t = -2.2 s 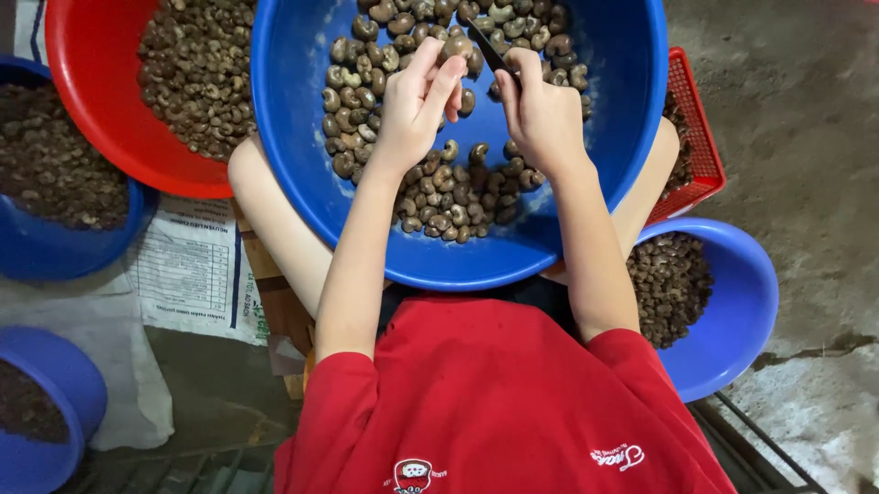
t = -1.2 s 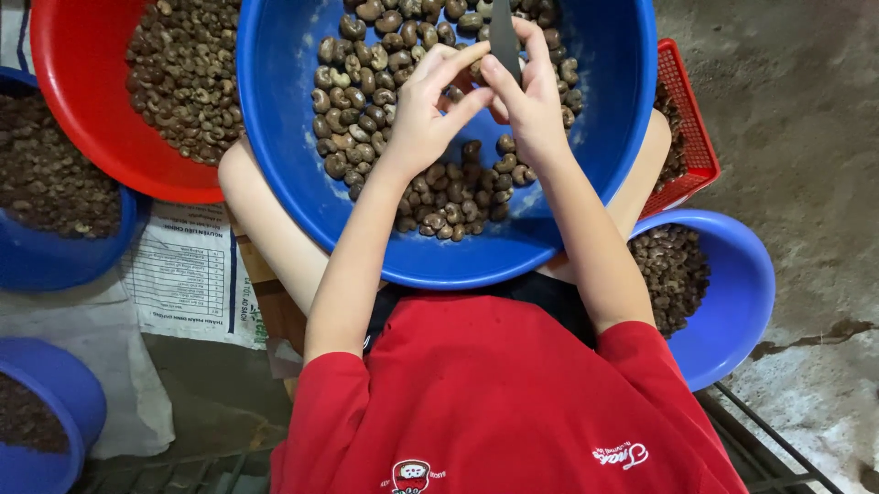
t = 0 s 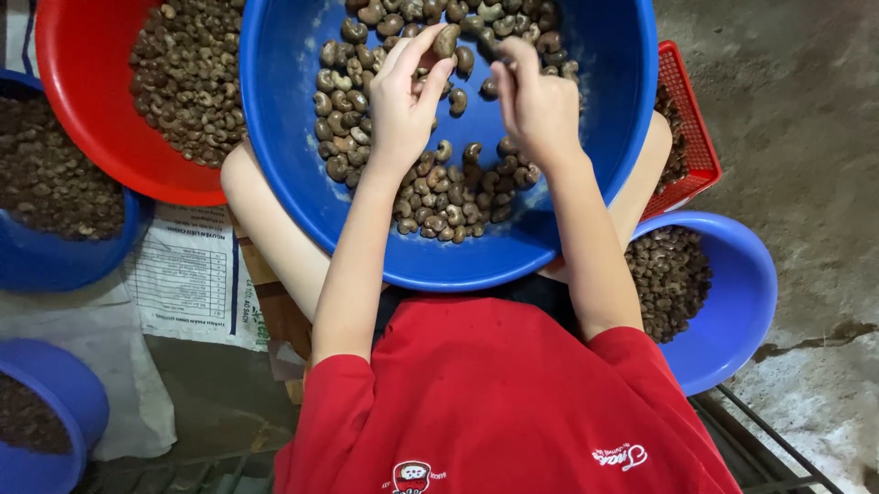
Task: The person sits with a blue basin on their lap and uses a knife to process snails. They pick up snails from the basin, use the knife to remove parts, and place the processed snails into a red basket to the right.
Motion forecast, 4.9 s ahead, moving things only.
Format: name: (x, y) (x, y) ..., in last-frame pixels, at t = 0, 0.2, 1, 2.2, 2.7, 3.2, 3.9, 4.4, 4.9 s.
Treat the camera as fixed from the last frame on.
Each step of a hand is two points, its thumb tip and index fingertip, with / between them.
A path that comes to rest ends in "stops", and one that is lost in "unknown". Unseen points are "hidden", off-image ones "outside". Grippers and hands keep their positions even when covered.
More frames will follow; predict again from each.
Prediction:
small dark knife: (490, 44) (493, 34) (486, 40) (777, 158) (709, 92) (640, 81) (529, 26) (477, 46) (483, 45)
brown cashew-shaped shell: hidden hidden hidden hidden hidden hidden (460, 58) (447, 37) (446, 33)
left hand: (450, 61)/(445, 24) (453, 64)/(449, 25) (448, 61)/(450, 28) (423, 36)/outside (523, 229)/(548, 198) (491, 106)/(498, 61) (455, 54)/(470, 43) (444, 55)/(447, 21) (442, 59)/(439, 24)
right hand: (501, 65)/(507, 42) (507, 54)/(517, 33) (499, 63)/(504, 41) (796, 160)/(779, 145) (716, 104)/(712, 82) (635, 99)/(625, 88) (518, 44)/(528, 29) (493, 69)/(500, 55) (498, 63)/(509, 52)

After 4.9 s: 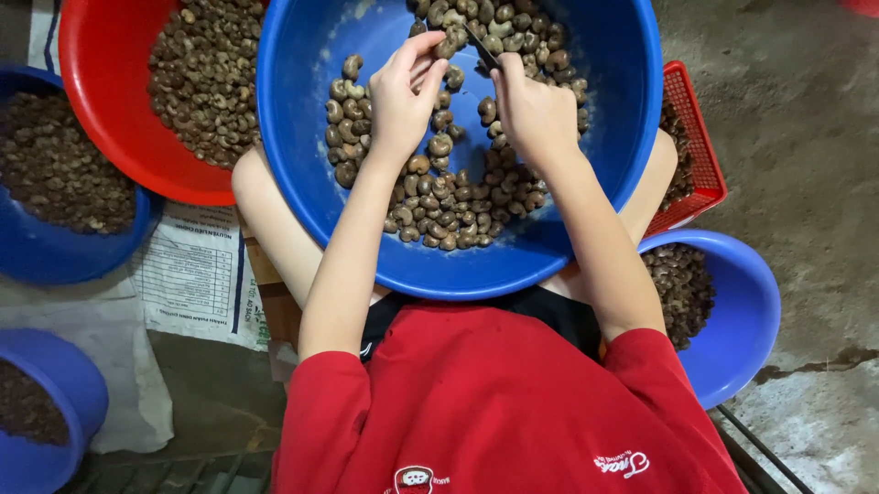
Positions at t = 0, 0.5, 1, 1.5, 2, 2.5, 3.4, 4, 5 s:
small dark knife: (485, 55) (482, 62) (479, 66) (488, 55) (506, 50) (484, 60) (490, 62) (492, 51) (503, 59)
brown cashew-shaped shell: (449, 43) (448, 45) (443, 53) (445, 57) (490, 79) (463, 61) (456, 55) (455, 60) (486, 75)
left hand: (445, 67)/(442, 34) (440, 64)/(443, 38) (440, 71)/(428, 52) (442, 70)/(428, 59) (494, 101)/(490, 57) (467, 72)/(462, 59) (450, 62)/(465, 73) (458, 69)/(446, 52) (474, 94)/(486, 90)
right hand: (498, 72)/(510, 62) (492, 79)/(505, 73) (490, 85)/(499, 61) (499, 76)/(507, 58) (502, 76)/(509, 37) (503, 83)/(508, 46) (499, 81)/(509, 54) (506, 73)/(506, 50) (484, 83)/(507, 40)

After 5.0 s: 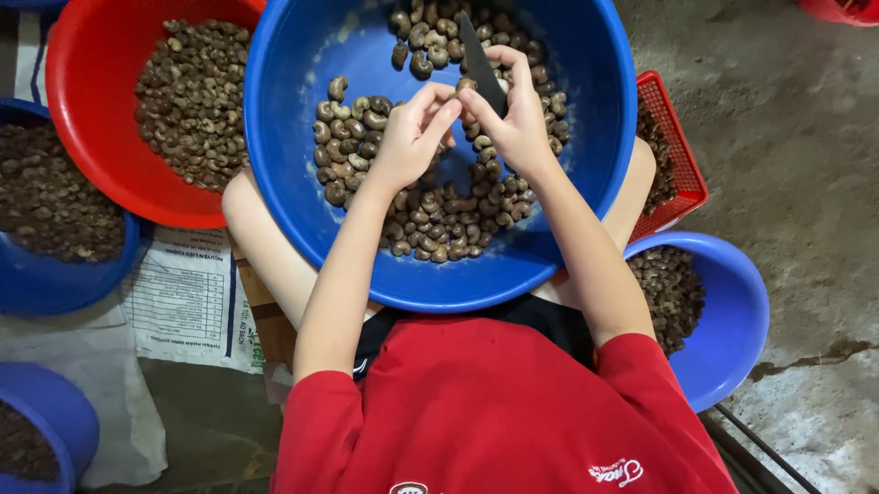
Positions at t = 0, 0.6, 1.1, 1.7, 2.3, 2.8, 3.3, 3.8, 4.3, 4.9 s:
small dark knife: (481, 71) (464, 77) (463, 75) (595, 60) (730, 143) (479, 54) (471, 77) (469, 80) (474, 79) (469, 89)
brown cashew-shaped shell: (466, 86) (433, 72) (430, 75) hidden hidden hidden hidden hidden hidden hidden
brown cashew-shaped shell: hidden hidden hidden hidden hidden (426, 66) (437, 65) (434, 73) (439, 74) (444, 72)
left hand: (455, 106)/(466, 102) (431, 85)/(430, 85) (431, 85)/(430, 81) (473, 117)/(467, 92) (468, 133)/(466, 132) (416, 78)/(430, 55) (440, 84)/(436, 58) (436, 91)/(413, 70) (439, 93)/(417, 77) (431, 85)/(415, 75)
right hand: (464, 95)/(484, 53) (472, 98)/(479, 66) (475, 99)/(478, 66) (573, 79)/(603, 45) (725, 135)/(718, 119) (499, 71)/(488, 59) (484, 94)/(485, 66) (485, 98)/(486, 71) (494, 92)/(496, 70) (485, 101)/(483, 79)

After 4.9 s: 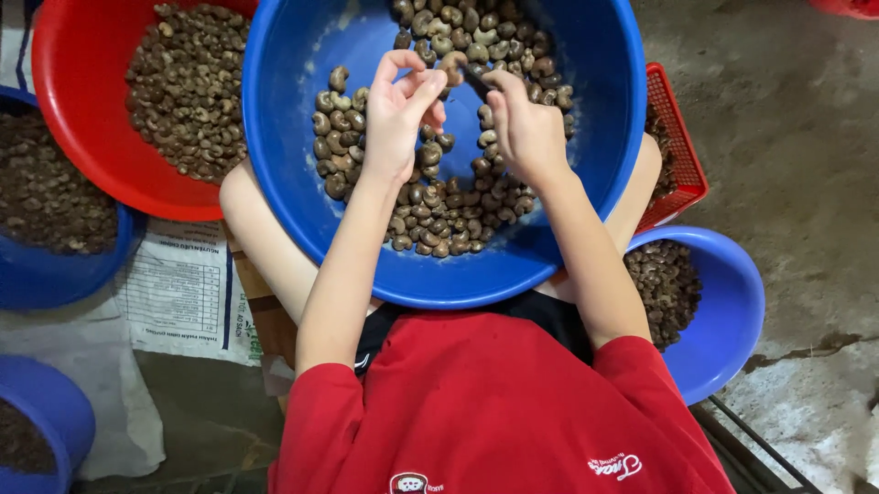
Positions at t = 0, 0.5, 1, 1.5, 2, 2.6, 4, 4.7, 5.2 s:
small dark knife: (478, 84) (473, 76) (492, 63) (477, 73) (510, 72) (510, 63) (490, 68) (482, 81) (523, 65)
brown cashew-shaped shell: (453, 66) (454, 72) (450, 70) (446, 70) (488, 115) (478, 107) (458, 75) (459, 75) (484, 89)
left hand: (440, 79)/(424, 68) (457, 86)/(453, 49) (454, 80)/(442, 56) (451, 77)/(446, 76) (484, 110)/(476, 114) (488, 114)/(471, 112) (457, 86)/(449, 70) (456, 84)/(453, 77) (480, 99)/(476, 86)
right hand: (494, 96)/(492, 73) (493, 93)/(496, 71) (506, 79)/(519, 61) (495, 90)/(504, 76) (497, 85)/(507, 70) (501, 82)/(504, 65) (499, 86)/(509, 68) (491, 99)/(500, 72) (503, 80)/(519, 49)

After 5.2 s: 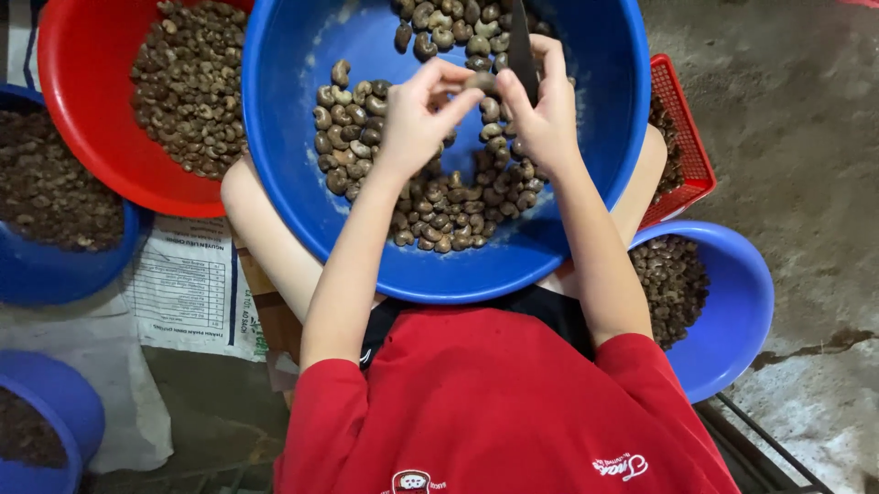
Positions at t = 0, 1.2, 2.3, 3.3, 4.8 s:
small dark knife: (522, 58) (786, 175) (539, 106) (547, 109) (546, 106)
left hand: (478, 93)/(474, 81) (481, 88)/(494, 65) (505, 111)/(509, 86) (510, 125)/(519, 95) (514, 117)/(514, 89)
right hand: (501, 74)/(518, 42) (758, 166)/(769, 166) (548, 123)/(556, 106) (549, 130)/(560, 108) (554, 131)/(560, 106)

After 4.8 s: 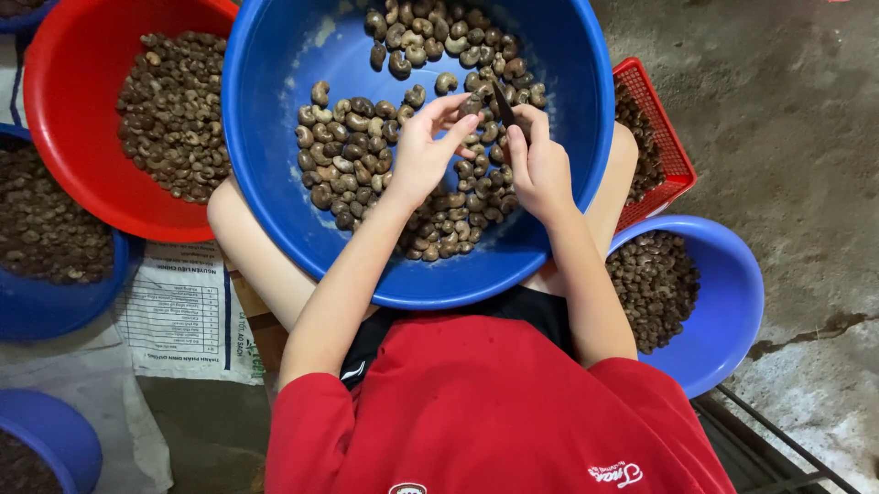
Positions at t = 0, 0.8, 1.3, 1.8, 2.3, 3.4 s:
small dark knife: (505, 110) (498, 116) (494, 117) (503, 115) (491, 123) (518, 113)
brown cashew-shaped shell: (470, 108) (466, 112) (471, 113) (475, 118) (470, 113) (489, 126)
left hand: (474, 122)/(474, 95) (468, 124)/(460, 101) (469, 123)/(471, 113) (462, 118)/(472, 124) (468, 126)/(465, 98) (483, 146)/(486, 127)

